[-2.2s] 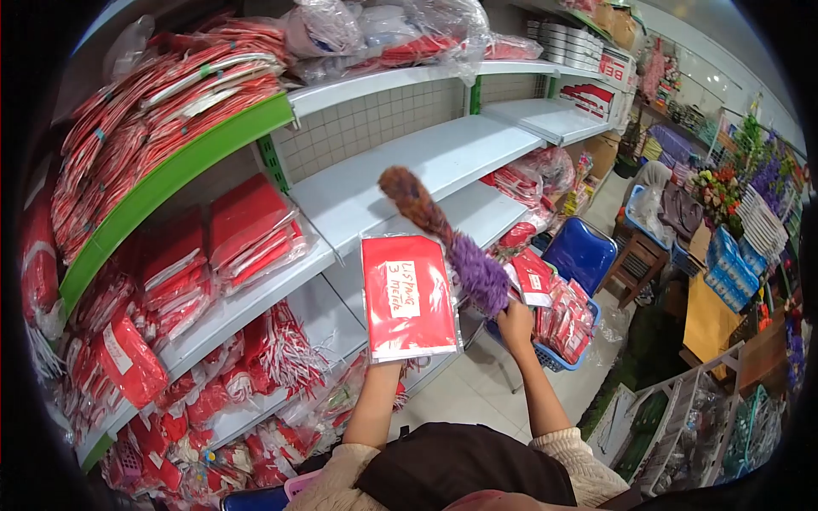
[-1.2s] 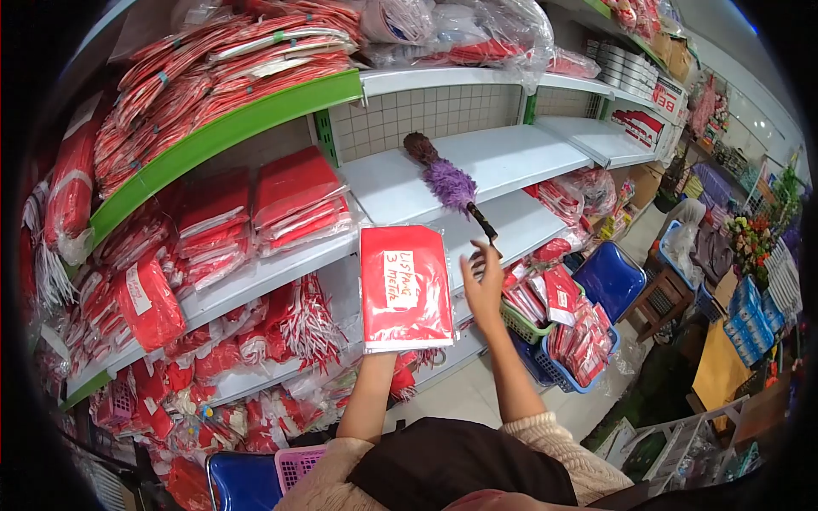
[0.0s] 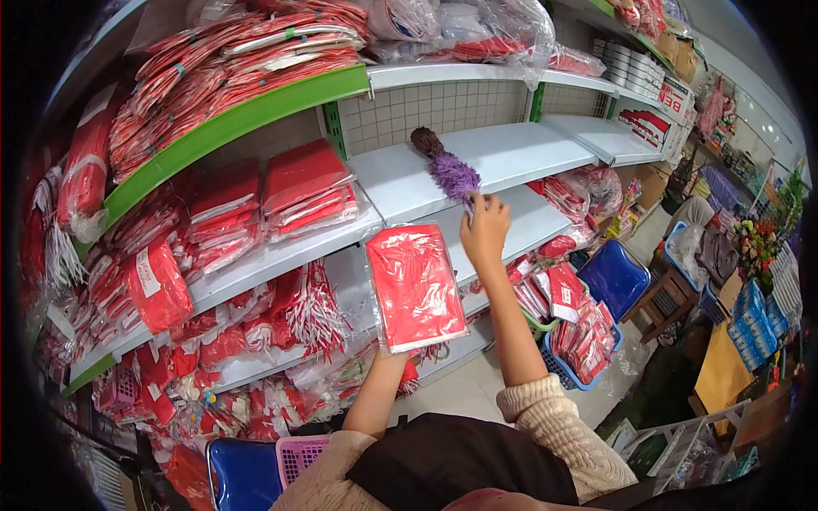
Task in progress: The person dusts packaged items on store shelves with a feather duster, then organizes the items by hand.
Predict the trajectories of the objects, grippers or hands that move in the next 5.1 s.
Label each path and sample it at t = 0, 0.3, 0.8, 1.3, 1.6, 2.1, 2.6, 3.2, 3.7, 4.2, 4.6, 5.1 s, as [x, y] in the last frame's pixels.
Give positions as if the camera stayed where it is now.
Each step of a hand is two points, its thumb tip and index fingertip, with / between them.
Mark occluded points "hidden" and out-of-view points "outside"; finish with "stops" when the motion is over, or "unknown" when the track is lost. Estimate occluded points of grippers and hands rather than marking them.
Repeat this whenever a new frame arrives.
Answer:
purple and brown feather duster: [454, 176] [462, 189] [495, 274] [479, 345] [485, 304] [464, 323] [491, 280] [483, 252] [432, 184] stops
red flag packet with handwritten label: [414, 286] [410, 288] [401, 283] hidden hidden hidden hidden hidden hidden [350, 284] [325, 191] [296, 166]
right hand: [469, 213]/[475, 198] [474, 259]/[482, 257] [501, 322]/[507, 319] [521, 345]/[526, 347] [513, 341]/[516, 343] [505, 337]/[511, 340] [509, 330]/[514, 335] [497, 302]/[506, 292] [452, 209]/[452, 195] [380, 276]/[379, 263] [359, 186]/[362, 175] [313, 172]/[328, 167]

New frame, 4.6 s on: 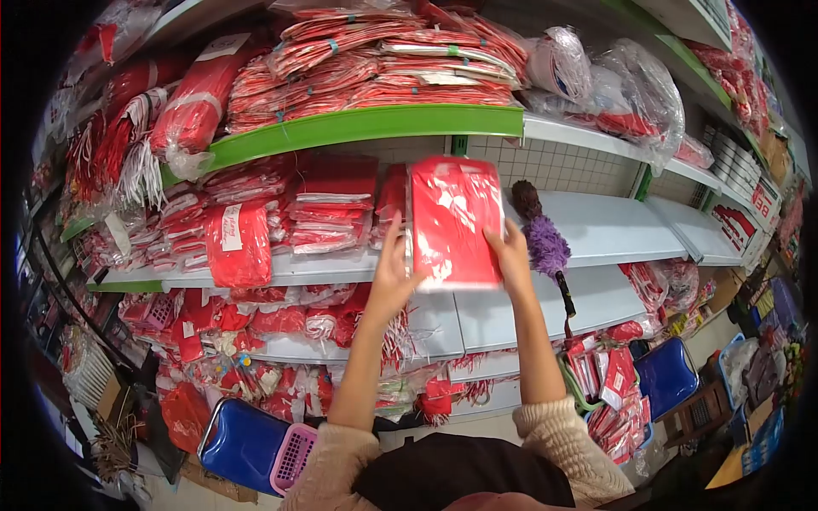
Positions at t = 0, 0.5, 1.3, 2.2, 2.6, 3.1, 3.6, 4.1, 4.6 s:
red flag packet with handwritten label: [455, 222] [420, 184] stops
red and white flag packet: hidden hidden [299, 474] [323, 485] [334, 485] [339, 483] [310, 444] [359, 369] [478, 327]
left hand: [430, 266]/[405, 216] [401, 199]/[396, 192] [323, 311]/[316, 298] [345, 488]/[341, 489] [351, 494]/[343, 499] [348, 492]/[341, 497] [319, 466]/[312, 462] [327, 397]/[331, 383] unknown
right hand: [485, 227]/[489, 216] [436, 194]/[450, 194] [341, 315]/[339, 299] [356, 476]/[352, 471] [367, 481]/[366, 479] [363, 478]/[362, 474] [336, 429]/[334, 425] [401, 365]/[399, 356] [504, 333]/[509, 321]

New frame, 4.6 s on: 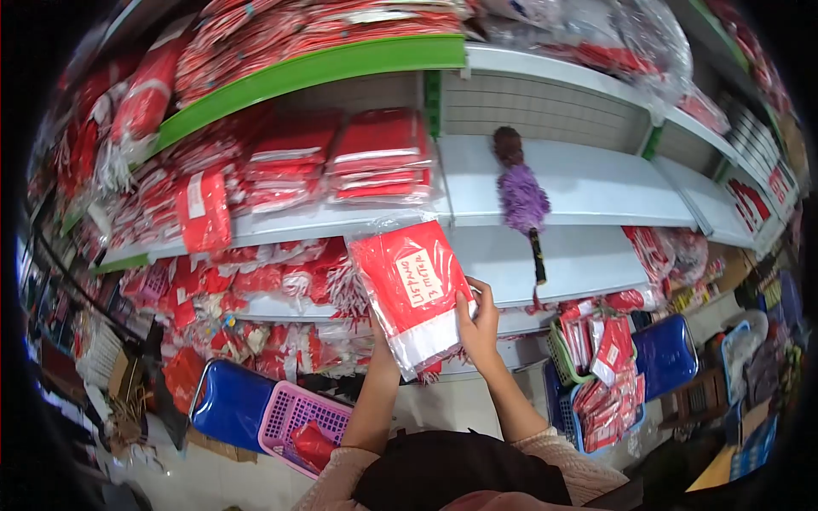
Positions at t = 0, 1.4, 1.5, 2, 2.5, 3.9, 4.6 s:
purple and brown feather duster: [521, 198] [549, 320] [560, 331] [497, 382] [538, 332] [514, 203] [506, 195]
red and white flag packet: [414, 291] hidden hidden hidden hidden hidden [434, 317]
right hand: [457, 297]/[466, 284] [546, 379]/[556, 375] [549, 388]/[556, 387] [547, 406]/[556, 400] [553, 390]/[562, 388] [542, 246]/[546, 233] [478, 293]/[472, 289]

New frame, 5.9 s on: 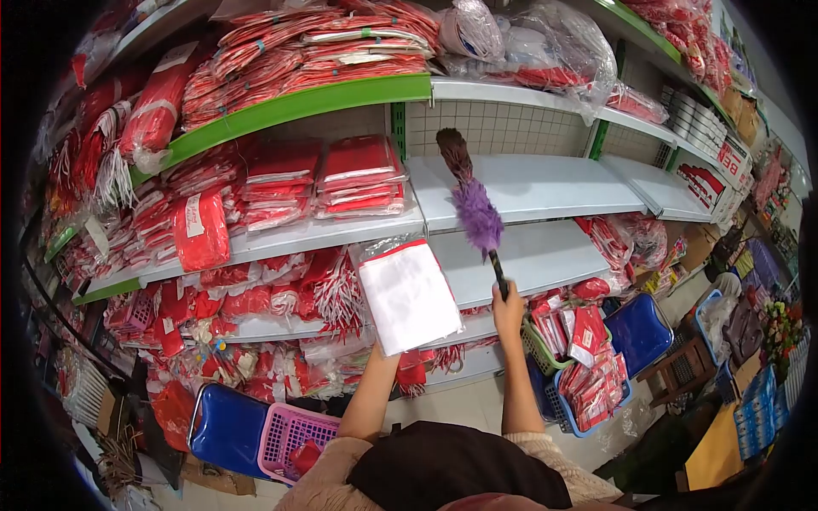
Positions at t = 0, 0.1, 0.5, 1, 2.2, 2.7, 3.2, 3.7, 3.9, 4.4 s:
purple and brown feather duster: [476, 211] [477, 228] [474, 251] [499, 348] [475, 344] [492, 237] [476, 198] stops
red and white flag packet: hidden hidden hidden hidden hidden hidden hidden [395, 196] [370, 152] [360, 152]
right hand: [492, 288]/[499, 281] [481, 304]/[485, 297] [481, 311]/[482, 304] [528, 366]/[531, 367] [528, 365]/[534, 360] [530, 279]/[537, 268] [494, 220]/[500, 205] [427, 193]/[437, 170] [393, 141]/[403, 134] [377, 167]/[391, 152]

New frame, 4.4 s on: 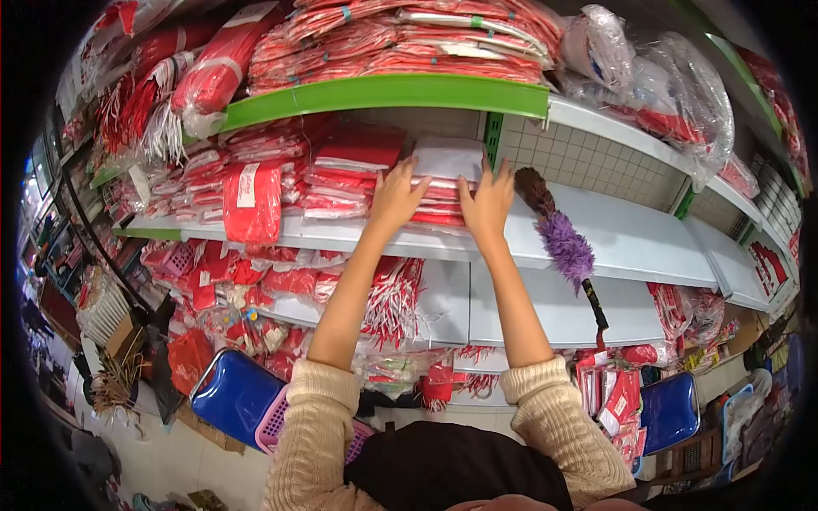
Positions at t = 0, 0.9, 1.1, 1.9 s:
red and white flag packet: [447, 160] [430, 182] hidden hidden
left hand: [426, 183]/[413, 162] [315, 435]/[306, 427] [322, 460]/[313, 456] [326, 471]/[308, 475]
right hand: [464, 183]/[484, 168] [323, 429]/[317, 419] [333, 446]/[329, 440] [344, 466]/[345, 466]

